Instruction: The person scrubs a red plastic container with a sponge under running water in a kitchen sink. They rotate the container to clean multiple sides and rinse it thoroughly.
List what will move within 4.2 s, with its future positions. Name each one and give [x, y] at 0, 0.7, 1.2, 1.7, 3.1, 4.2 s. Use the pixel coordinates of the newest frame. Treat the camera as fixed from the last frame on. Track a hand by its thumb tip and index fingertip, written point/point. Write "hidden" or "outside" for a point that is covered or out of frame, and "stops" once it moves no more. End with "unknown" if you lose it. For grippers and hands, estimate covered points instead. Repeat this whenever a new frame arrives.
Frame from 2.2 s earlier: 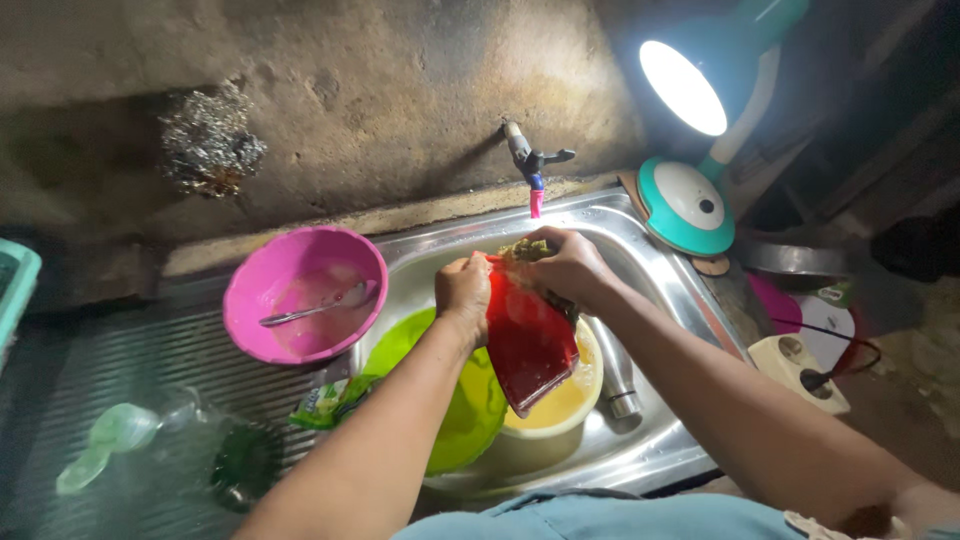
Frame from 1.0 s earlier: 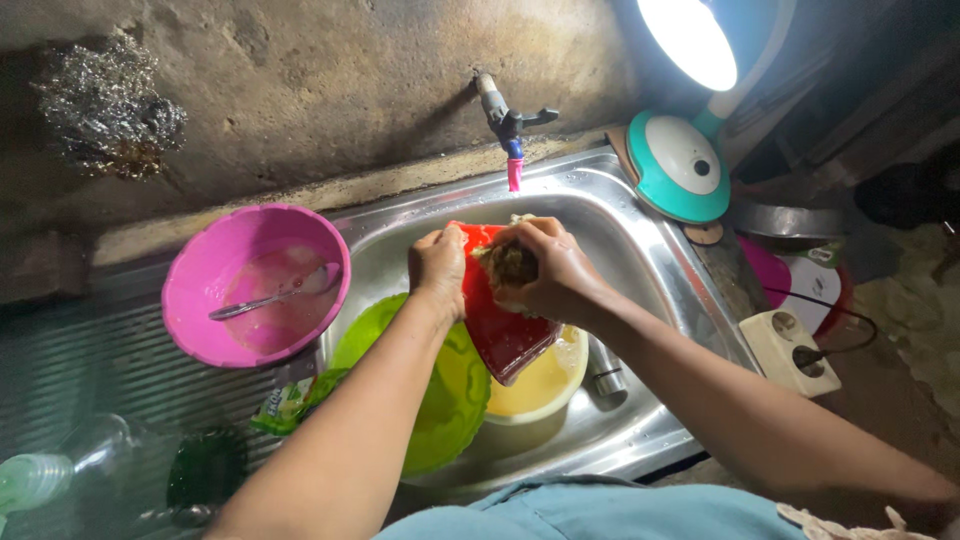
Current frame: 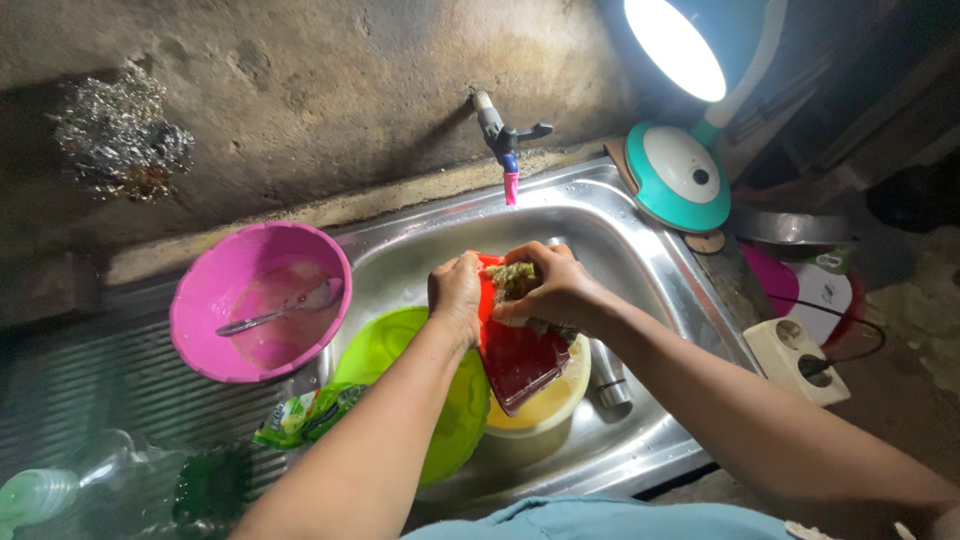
red plastic container: [519, 345] [516, 312] [450, 241] [425, 239] [464, 296] [482, 362]
worn greenish sponge: [516, 280] [571, 304] [507, 372] [521, 377] [532, 327] [497, 301]
lime green plastic bowl: [411, 395] [411, 395] [403, 381] [418, 403] [254, 472] [254, 472]
left hand: [477, 256]/[492, 261] [481, 232]/[488, 256] [386, 153]/[394, 176] [344, 150]/[352, 172] [398, 227]/[421, 248] [456, 258]/[470, 282]
right hand: [502, 309]/[511, 263] [564, 276]/[555, 261] [469, 353]/[488, 353] [501, 369]/[495, 347] [521, 282]/[516, 307] [478, 282]/[477, 276]

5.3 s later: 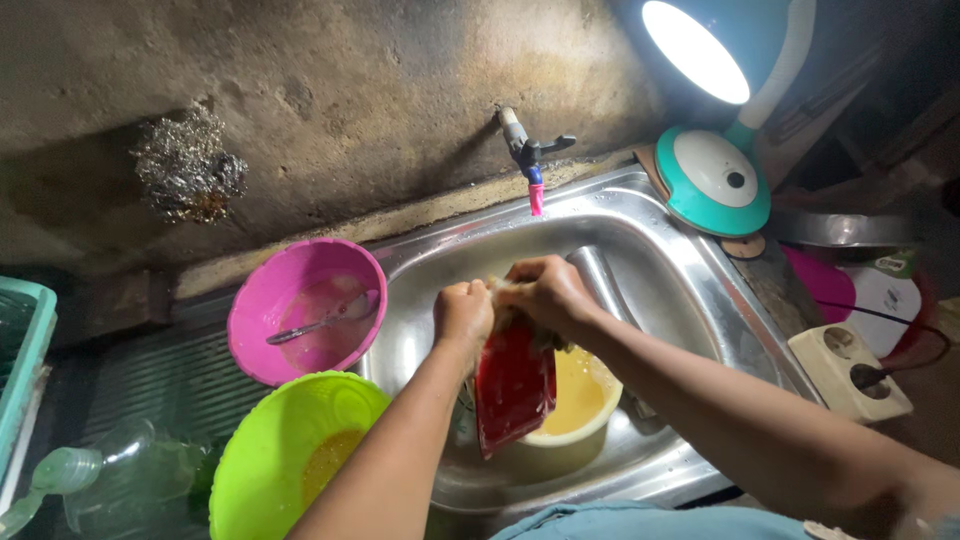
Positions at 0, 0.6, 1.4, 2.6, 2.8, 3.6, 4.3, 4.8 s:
red plastic container: [513, 378] [511, 386] [497, 360] [498, 392] [498, 392] [494, 395] [478, 365] [496, 399]
worn greenish sponge: [518, 307] [515, 308] [553, 334] [501, 320] [502, 326] [496, 328] [536, 327] [504, 333]
left hand: [484, 285]/[496, 306] [477, 286]/[485, 302] [488, 290]/[486, 294] [472, 299]/[477, 291] [470, 301]/[474, 294] [468, 302]/[471, 294] [528, 355]/[526, 318] [467, 293]/[487, 311]
right hand: [506, 296]/[512, 300] [498, 306]/[504, 303] [536, 292]/[529, 300] [491, 318]/[499, 301] [496, 320]/[500, 302] [491, 334]/[496, 316] [521, 303]/[517, 293] [488, 342]/[489, 331]

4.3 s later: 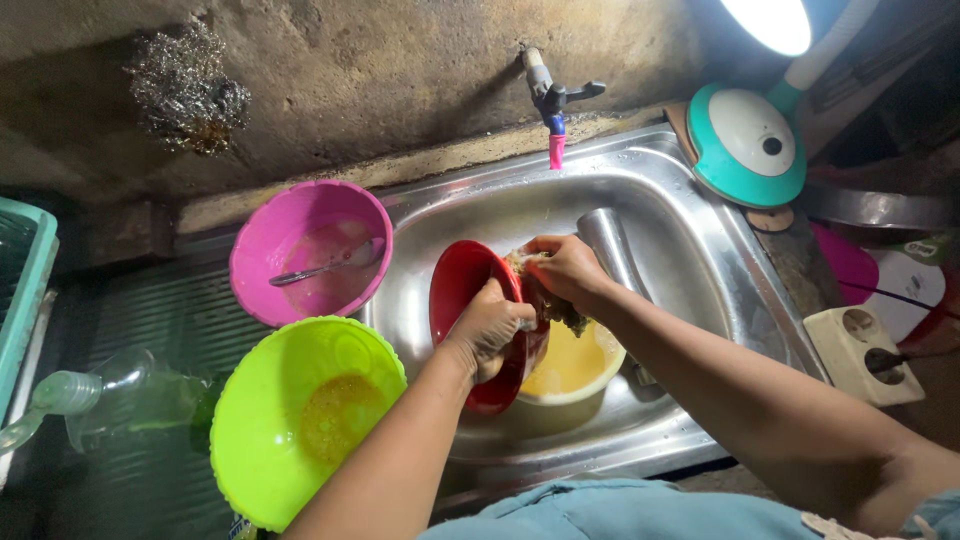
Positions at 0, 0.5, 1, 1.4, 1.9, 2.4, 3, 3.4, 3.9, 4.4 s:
red plastic container: [480, 322] [496, 358] [496, 366] [495, 363] [495, 355] [500, 348] [502, 347] [488, 319] [511, 326] [484, 283]
worn greenish sponge: [543, 288] [509, 291] [507, 296] [507, 292] [511, 287] [521, 283] [520, 283] [511, 317] [495, 237] [546, 299]
left hand: [533, 316]/[534, 278] [474, 249]/[492, 269] [470, 244]/[495, 274] [466, 241]/[491, 272] [470, 242]/[491, 275] [474, 247]/[489, 274] [476, 242]/[493, 265] [463, 243]/[480, 267] [470, 234]/[486, 247] [422, 277]/[429, 265]
right hand: [529, 263]/[525, 252] [492, 300]/[493, 288] [495, 297]/[492, 289] [496, 306]/[494, 295] [505, 292]/[503, 285] [498, 264]/[499, 260] [506, 285]/[507, 272] [503, 370]/[492, 359] [489, 237]/[486, 227] [537, 294]/[544, 284]

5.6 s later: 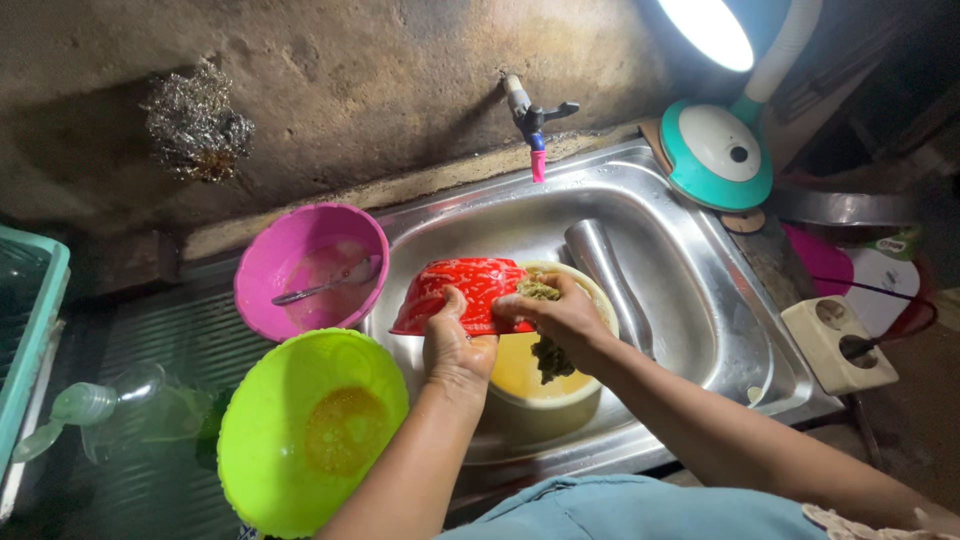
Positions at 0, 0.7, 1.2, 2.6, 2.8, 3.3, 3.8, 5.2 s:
red plastic container: [462, 295] [458, 293] [461, 291] [468, 290] [478, 290] [534, 322] [527, 338] [523, 375]
worn greenish sponge: [543, 312] [537, 316] [547, 336] [539, 318] [556, 340] [595, 294] [591, 257] [531, 304]
left hand: [452, 285]/[459, 276] [458, 282]/[463, 279] [462, 279]/[472, 274] [477, 284]/[491, 275] [476, 287]/[482, 275] [506, 303]/[474, 286] [501, 308]/[501, 321] [496, 296]/[505, 310]
right hand: [513, 304]/[535, 289] [507, 314]/[538, 293] [514, 303]/[523, 298] [526, 298]/[527, 301] [546, 298]/[531, 309] [566, 272]/[554, 280] [559, 234]/[552, 228] [528, 295]/[529, 288]

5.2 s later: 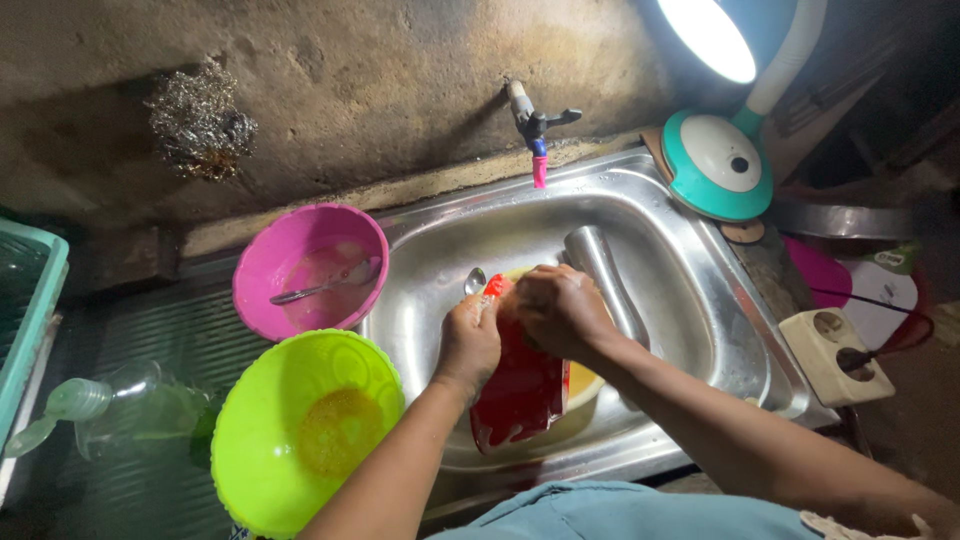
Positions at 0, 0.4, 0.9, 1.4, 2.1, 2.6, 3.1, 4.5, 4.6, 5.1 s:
worn greenish sponge: [528, 307] [537, 296] [540, 306] [540, 309] [541, 308] [549, 311] [549, 313] [543, 348] [542, 351] [543, 329]
right hand: [525, 298]/[526, 291] [532, 293]/[534, 299] [526, 296]/[522, 298] [525, 292]/[523, 295] [527, 292]/[522, 292] [523, 287]/[521, 289] [520, 283]/[519, 290] [500, 320]/[497, 316] [492, 310]/[495, 315] [511, 297]/[508, 302]

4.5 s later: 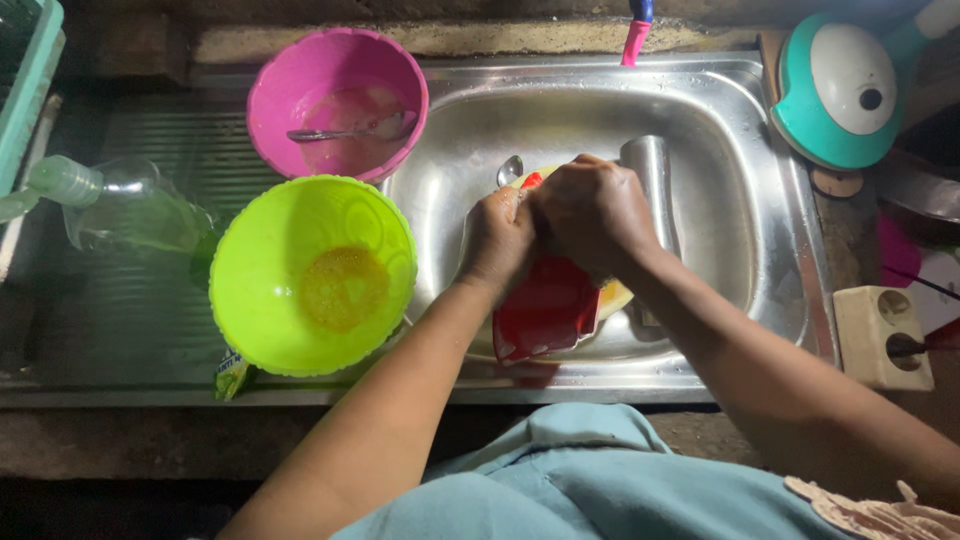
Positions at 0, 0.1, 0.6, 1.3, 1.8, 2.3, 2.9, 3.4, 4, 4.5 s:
worn greenish sponge: [585, 252] [583, 255] [588, 232] [583, 259] [583, 262] [586, 233] [590, 244] [593, 255] [591, 258] [595, 246]
right hand: [545, 210]/[542, 205] [540, 196]/[541, 203] [562, 187]/[557, 192] [547, 215]/[556, 213] [550, 210]/[553, 208] [573, 216]/[573, 206] [577, 201]/[581, 214] [570, 222]/[570, 223] [578, 204]/[569, 228] [568, 199]/[566, 211]

